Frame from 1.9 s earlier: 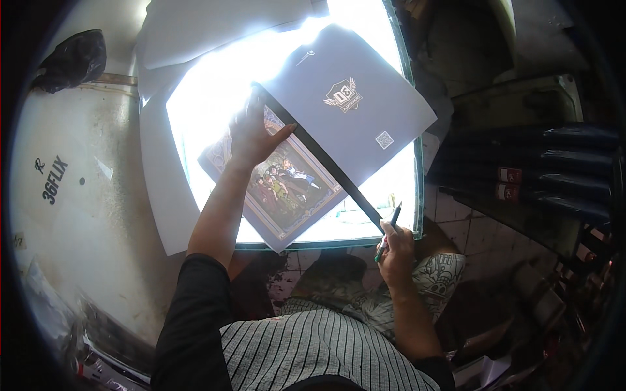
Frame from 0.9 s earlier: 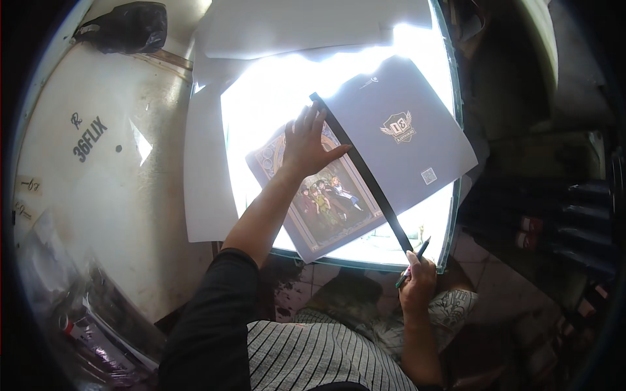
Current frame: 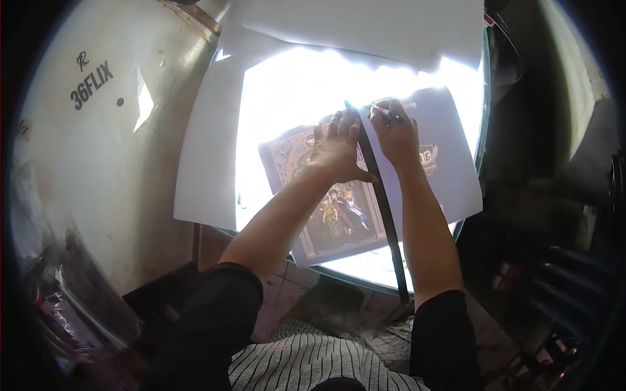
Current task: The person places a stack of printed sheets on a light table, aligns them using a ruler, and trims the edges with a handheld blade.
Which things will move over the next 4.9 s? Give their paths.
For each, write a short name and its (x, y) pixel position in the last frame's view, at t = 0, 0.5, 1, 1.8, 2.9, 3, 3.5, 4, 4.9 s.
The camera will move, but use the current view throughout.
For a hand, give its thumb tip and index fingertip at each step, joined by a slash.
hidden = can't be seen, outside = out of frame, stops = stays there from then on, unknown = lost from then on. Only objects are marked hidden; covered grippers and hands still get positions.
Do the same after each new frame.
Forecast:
pen-shaped blade tool: (387, 113) (414, 228) (415, 294) (410, 298) (410, 298) (410, 298) (399, 292) stops
right hand: (375, 108)/(380, 103) (402, 221)/(409, 222) (393, 297)/(409, 287) (399, 301)/(404, 289) (398, 301)/(404, 289) (398, 301)/(404, 289) (393, 299)/(393, 286) stops

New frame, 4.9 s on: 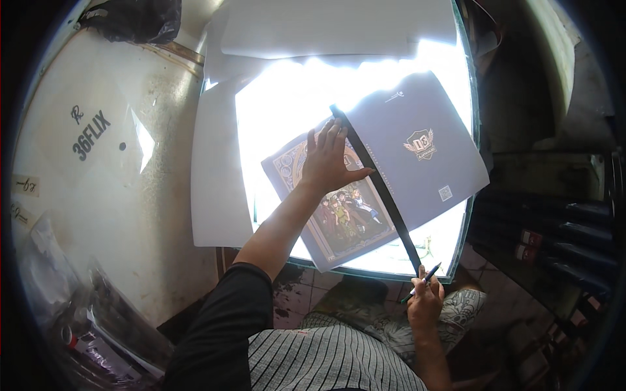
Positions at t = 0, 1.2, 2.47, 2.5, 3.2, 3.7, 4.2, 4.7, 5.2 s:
long dark metal ruler: (382, 190) (383, 191) (384, 198) (383, 198) (387, 198) (389, 202) (391, 206) (403, 194) (502, 250)
pen-shaped blade tool: (423, 282) (422, 283) (424, 277) (423, 277) (409, 153) (377, 119) (460, 290) (448, 273) hidden
right hand: (417, 287)/(416, 280) (416, 287)/(416, 281) (416, 283)/(416, 271) (416, 283)/(416, 271) (401, 148)/(402, 141) (364, 117)/(366, 113) (438, 292)/(450, 283) (432, 281)/(440, 270) (476, 304)/(486, 307)

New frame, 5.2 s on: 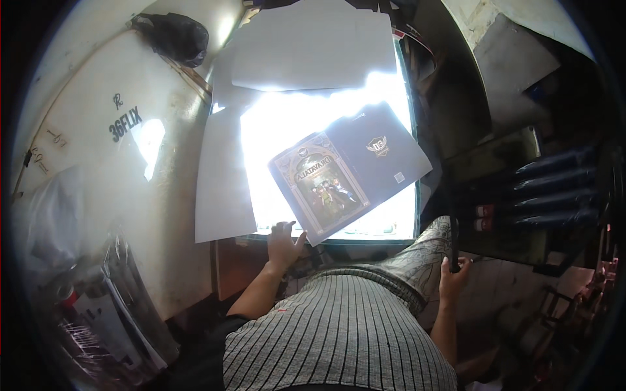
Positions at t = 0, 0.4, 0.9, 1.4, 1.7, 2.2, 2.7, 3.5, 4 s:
long dark metal ruler: (454, 210) (421, 195) (429, 203) (425, 191) (421, 191) (415, 191) (408, 191) (380, 170) (377, 167)
printed book cover sheet: (348, 171) (339, 166) (347, 153) (328, 56) (325, 60) (322, 70) stops
printed book cover sheet: (221, 176) (221, 176) (221, 176) (221, 176) (221, 176) (239, 184) (339, 174) (336, 174) (332, 175)
left hand: (304, 235)/(292, 221) (299, 189)/(269, 189) (292, 154)/(279, 144) (276, 45)/(252, 33) (336, 74)/(319, 58) (261, 198)/(242, 184) (358, 166)/(349, 143) (290, 176)/(259, 173) (297, 180)/(293, 181)
right hand: (447, 256)/(456, 258) (428, 252)/(438, 252) (428, 261)/(439, 263) (434, 279)/(441, 277) (436, 270)/(445, 267) (436, 268)/(447, 264) (418, 277)/(430, 274) (380, 236)/(397, 233) (377, 235)/(396, 231)

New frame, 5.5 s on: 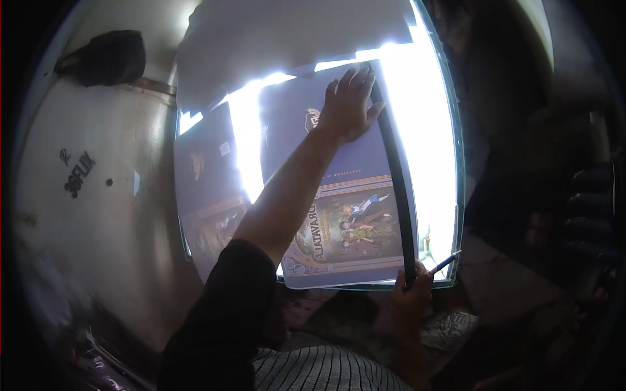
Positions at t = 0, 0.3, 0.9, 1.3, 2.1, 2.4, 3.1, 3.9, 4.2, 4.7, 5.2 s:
long dark metal ruler: (396, 171) (395, 169) (394, 168) (394, 167) (391, 181) (393, 190) (387, 188) (385, 189) (387, 188) (393, 172) (394, 167)
pen-shaped blade tool: (437, 267) (427, 270) (421, 269) (422, 268) (430, 286) (426, 288) (429, 287) (429, 286) (431, 285) (452, 146) (402, 79)
left hand: (380, 103)/(366, 74) (382, 104)/(368, 74) (384, 108)/(371, 76) (385, 107)/(373, 75) (377, 131)/(371, 69) (375, 135)/(374, 72) unknown
right hand: (402, 270)/(416, 259) (402, 272)/(407, 258) (399, 272)/(401, 261) (400, 272)/(401, 261) (399, 287)/(408, 276) (397, 289)/(408, 281) (396, 286)/(410, 278) (394, 287)/(411, 277) (396, 287)/(412, 277) (461, 149)/(458, 139) (389, 74)/(393, 60)

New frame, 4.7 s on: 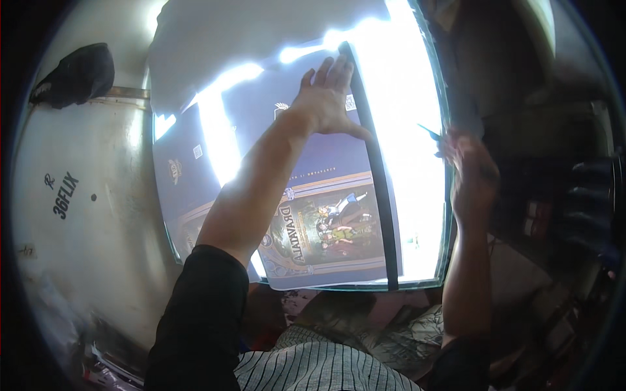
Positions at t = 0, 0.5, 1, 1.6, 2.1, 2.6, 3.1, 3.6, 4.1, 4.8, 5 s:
long dark metal ruler: (377, 166) (378, 162) (380, 159) hidden hidden (383, 166) (377, 172) (371, 178) (379, 168) (379, 161) (373, 167)
pen-shaped blade tool: (441, 140) (383, 63) (389, 96) (388, 97) (387, 93) (377, 91) (366, 88) (369, 89) (392, 83) (400, 91) (416, 234)
right hand: (451, 144)/(448, 131) (368, 57)/(371, 41) (369, 92)/(374, 71) (369, 91)/(373, 71) (370, 89)/(374, 68) (374, 88)/(377, 69) (370, 87)/(367, 65) (370, 85)/(368, 65) (372, 72)/(376, 56) (384, 84)/(386, 79) (410, 233)/(410, 224)

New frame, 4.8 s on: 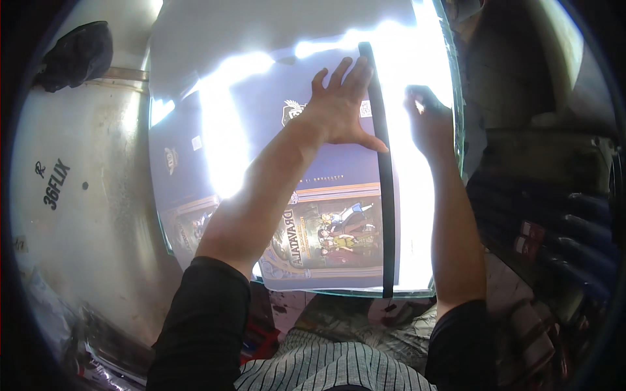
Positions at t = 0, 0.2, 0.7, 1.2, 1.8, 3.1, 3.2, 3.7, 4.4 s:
long dark metal ruler: (385, 168) (379, 174) (378, 179) (396, 189) (391, 206) (368, 204) (367, 204) (367, 205) (362, 207)
pen-shaped blade tool: (418, 103) (416, 247) (406, 297) (403, 304) (427, 309) (392, 311) stops
printed book cover sheet: (318, 176) (318, 176) (318, 176) (337, 179) (375, 191) stops
left hand: (379, 150)/(365, 65) (373, 142)/(362, 61) (365, 149)/(325, 97) (371, 188)/(368, 141) (364, 152)/(349, 116) (362, 159)/(344, 111) (362, 160)/(346, 111) (363, 158)/(347, 110) (361, 187)/(350, 107)
right hand: (403, 93)/(405, 88) (411, 245)/(412, 237) (377, 290)/(397, 288) (390, 300)/(408, 287) (404, 301)/(419, 299) (374, 309)/(388, 296) (372, 310)/(386, 297) stops

